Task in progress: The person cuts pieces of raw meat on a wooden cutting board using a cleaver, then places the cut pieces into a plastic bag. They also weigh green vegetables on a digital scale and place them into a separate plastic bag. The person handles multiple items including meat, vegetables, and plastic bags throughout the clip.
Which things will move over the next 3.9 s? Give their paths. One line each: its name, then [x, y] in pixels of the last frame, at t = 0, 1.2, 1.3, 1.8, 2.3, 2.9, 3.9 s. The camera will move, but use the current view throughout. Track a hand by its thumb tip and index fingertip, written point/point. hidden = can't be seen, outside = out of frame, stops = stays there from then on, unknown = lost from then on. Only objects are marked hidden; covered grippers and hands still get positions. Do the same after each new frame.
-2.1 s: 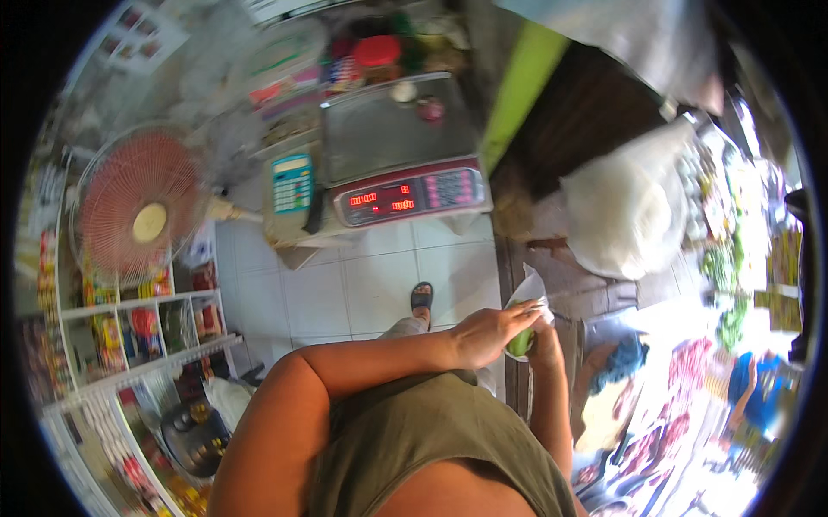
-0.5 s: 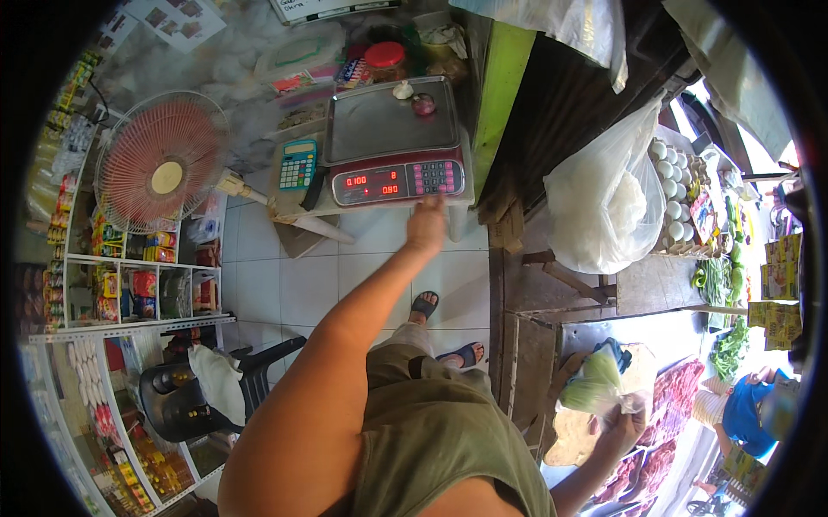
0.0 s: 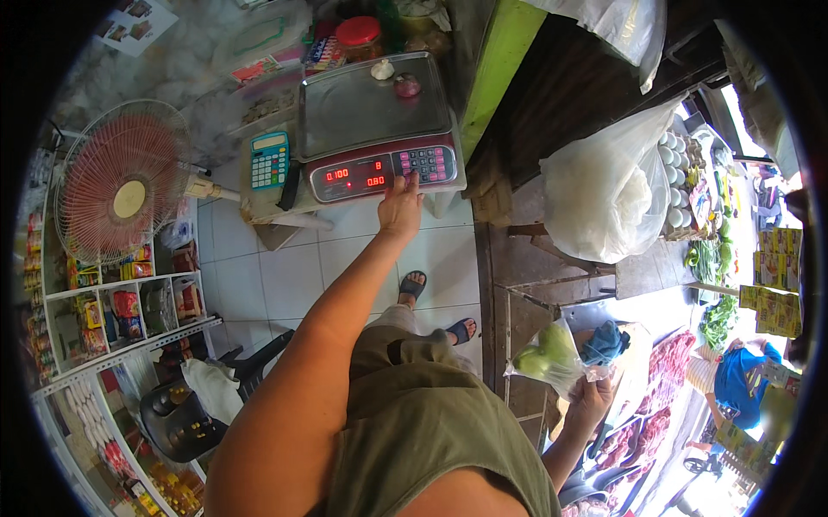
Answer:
clear plastic bag of green vegetables: [554, 358] [549, 323] [539, 280] [319, 134] [346, 100] [325, 135] [612, 359]
white garlic bulb: [382, 70] [382, 70] [382, 70] [382, 70] [401, 76] [349, 92] [604, 384]
left hand: [419, 196]/[414, 174] [534, 359]/[583, 305] [551, 333]/[576, 258] [306, 124]/[313, 117] [345, 104]/[336, 90] [304, 113]/[308, 111] [610, 330]/[613, 324]
right hand: [591, 370]/[589, 371] [565, 315]/[564, 310] [546, 278]/[545, 268] [398, 85]/[404, 58] [397, 80]/[401, 71] [353, 85]/[351, 83] [597, 392]/[605, 363]

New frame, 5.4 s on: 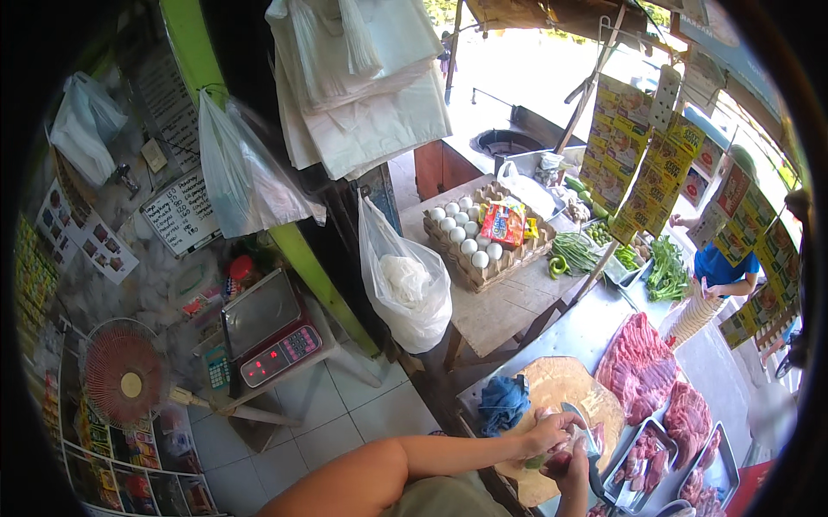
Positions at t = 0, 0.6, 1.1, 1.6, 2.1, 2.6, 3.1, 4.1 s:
clear plastic bag of green vegetables: [549, 446] [565, 444] [547, 439] [559, 440] [568, 440] stops
white plastic carrier bag: hidden hidden hidden hidden [527, 378] [550, 441] [562, 453] [524, 469]
left hand: [566, 440]/[582, 428] [565, 431]/[579, 426] [407, 147]/[393, 129] [363, 153]/[364, 144] [534, 404]/[540, 402] [518, 450]/[554, 427] [538, 462]/[558, 438] [517, 432]/[535, 413]
right hand: [579, 440]/[561, 442] [540, 450]/[584, 430] [562, 437]/[561, 437] [580, 447]/[582, 446] [570, 451]/[601, 440] [534, 454]/[533, 450] [589, 439]/[590, 428] [558, 501]/[572, 502]

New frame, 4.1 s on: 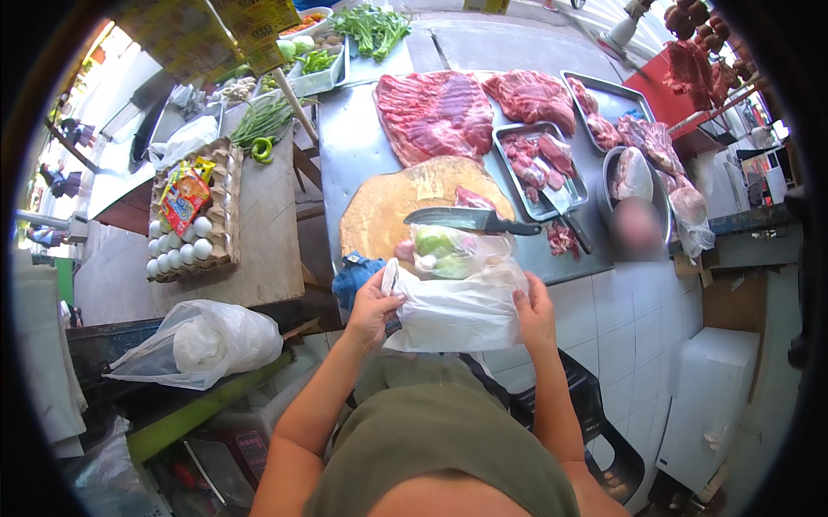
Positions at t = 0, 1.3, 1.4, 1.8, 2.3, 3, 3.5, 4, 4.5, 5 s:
clear plastic bag of green vegetables: [453, 252] [448, 263] [455, 264] [448, 271] [433, 262] [390, 140] [374, 154] hidden hidden hidden
white plastic carrier bag: [453, 308] [341, 259] [338, 235] [457, 221] [432, 267] [395, 138] [367, 152] [365, 139] [399, 139] [401, 139]
left hand: [406, 297]/[398, 262] [300, 281]/[294, 251] [302, 269]/[298, 237] [419, 273]/[411, 225] [408, 305]/[395, 260] [378, 188]/[362, 139] [370, 183]/[330, 162] [356, 169]/[331, 136] [375, 171]/[366, 146] [370, 194]/[369, 189]
right hand: [514, 291]/[525, 274] [461, 254]/[453, 253] [468, 259]/[460, 258] [496, 197]/[477, 193] [455, 239]/[453, 236] [377, 130]/[376, 127] [356, 178]/[355, 165] [407, 147]/[402, 149] [432, 154]/[433, 151] [504, 196]/[501, 182]

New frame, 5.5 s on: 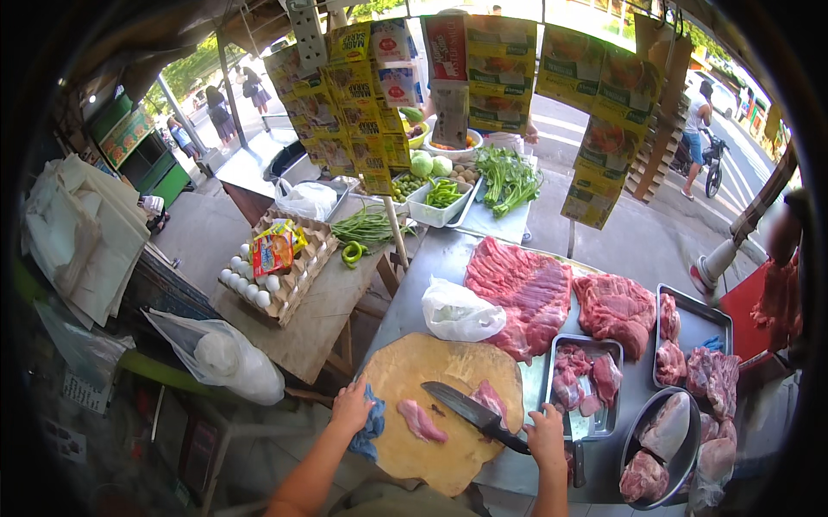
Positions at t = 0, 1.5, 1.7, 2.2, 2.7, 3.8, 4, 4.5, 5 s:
green chayote: hidden hidden hidden hidden hidden [528, 239] [520, 263] [503, 307] [415, 379]
left hand: [373, 402]/[362, 378] [367, 393]/[358, 376] [370, 394]/[361, 376] [408, 428]/[423, 414] [413, 435]/[426, 424] [401, 466]/[411, 457] [399, 469]/[409, 461] [428, 408]/[428, 390] [408, 350]/[425, 344]
right hand: [525, 428]/[531, 415] [520, 437]/[524, 425] [510, 446]/[515, 434] [491, 440]/[506, 421] [493, 433]/[505, 420] [561, 265]/[544, 272] [554, 261]/[537, 265] [508, 313]/[514, 294] [475, 308]/[477, 300]

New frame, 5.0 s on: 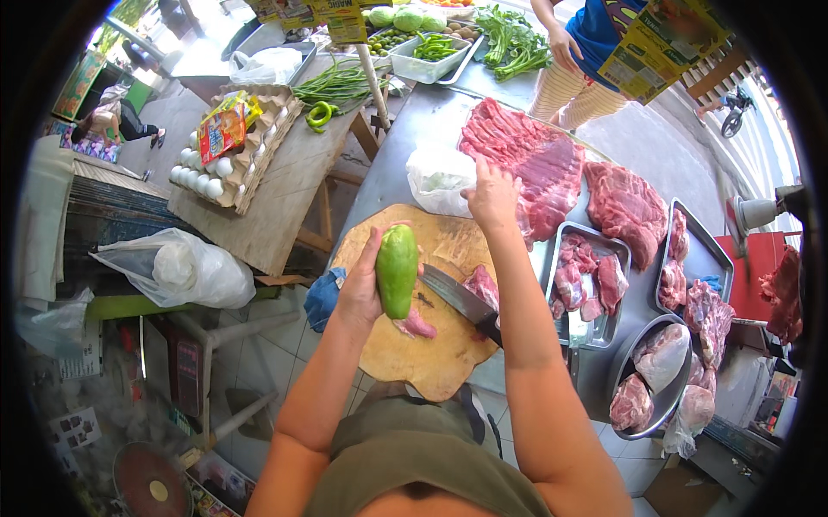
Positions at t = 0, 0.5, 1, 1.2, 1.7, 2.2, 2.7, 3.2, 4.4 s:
clear plastic bag of green vegetables: hidden [446, 194] [444, 183] [444, 179] [455, 223] [408, 298] [406, 307] [432, 312] [432, 312]
white plastic carrier bag: [442, 178] [434, 181] [433, 181] [433, 178] [439, 165] [374, 196] [354, 211] [357, 217] [425, 201]
green chayote: [397, 270] [399, 221] [393, 216] [386, 211] [393, 237] [326, 278] [362, 303] [379, 288] [419, 368]
left hand: [388, 232]/[409, 222] [422, 203]/[406, 177] [412, 198]/[405, 177] [403, 190]/[402, 181] [416, 216]/[420, 191] [349, 256]/[346, 230] [367, 271]/[373, 253] [375, 270]/[381, 258] [415, 273]/[404, 238]
right hand: [472, 178]/[476, 170] [464, 197]/[462, 189] [437, 186]/[432, 184] [464, 162]/[460, 159] [511, 184]/[498, 192] [424, 272]/[422, 277] [452, 337]/[439, 325] [398, 334]/[401, 274] [437, 376]/[429, 346]

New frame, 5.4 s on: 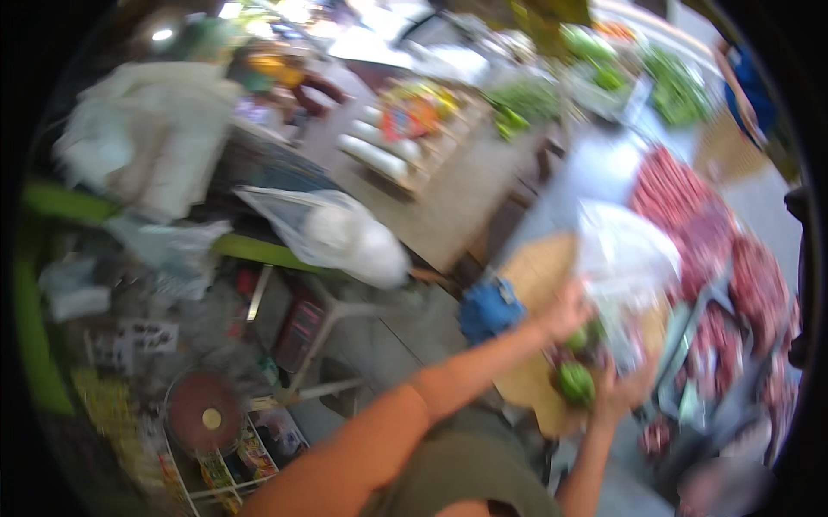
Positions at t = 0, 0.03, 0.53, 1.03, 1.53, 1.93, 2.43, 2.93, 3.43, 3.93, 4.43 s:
clear plastic bag of green vegetables: [605, 336] [605, 334] [600, 330] [594, 324] [589, 333] [589, 333] [600, 331] [604, 330] [604, 330] [604, 330] [598, 313]
white plastic carrier bag: [625, 252] [626, 252] [606, 248] [617, 254] [625, 258] [625, 259] [593, 221] [601, 227] [591, 245] [564, 231] [646, 307]
green chayote: [574, 383] [574, 383] [574, 383] [574, 383] [574, 383] [574, 383] [574, 383] [574, 383] [577, 386] [653, 391] [605, 338]
left hand: [592, 301]/[591, 270] [592, 302]/[594, 274] [579, 298]/[572, 269] [576, 292]/[579, 273] [581, 300]/[580, 295] [583, 308]/[589, 302] [544, 248]/[552, 248] [547, 250]/[550, 251] [531, 260]/[536, 248] [515, 265]/[533, 251] [603, 316]/[617, 307]
right hand: [610, 360]/[647, 348] [614, 355]/[646, 345] [609, 340]/[604, 337] [598, 341]/[611, 325] [580, 343]/[594, 321] [584, 326]/[598, 306] [623, 358]/[627, 344] [638, 408]/[647, 399] [600, 406]/[605, 390] [626, 400]/[660, 375] [597, 336]/[608, 318]

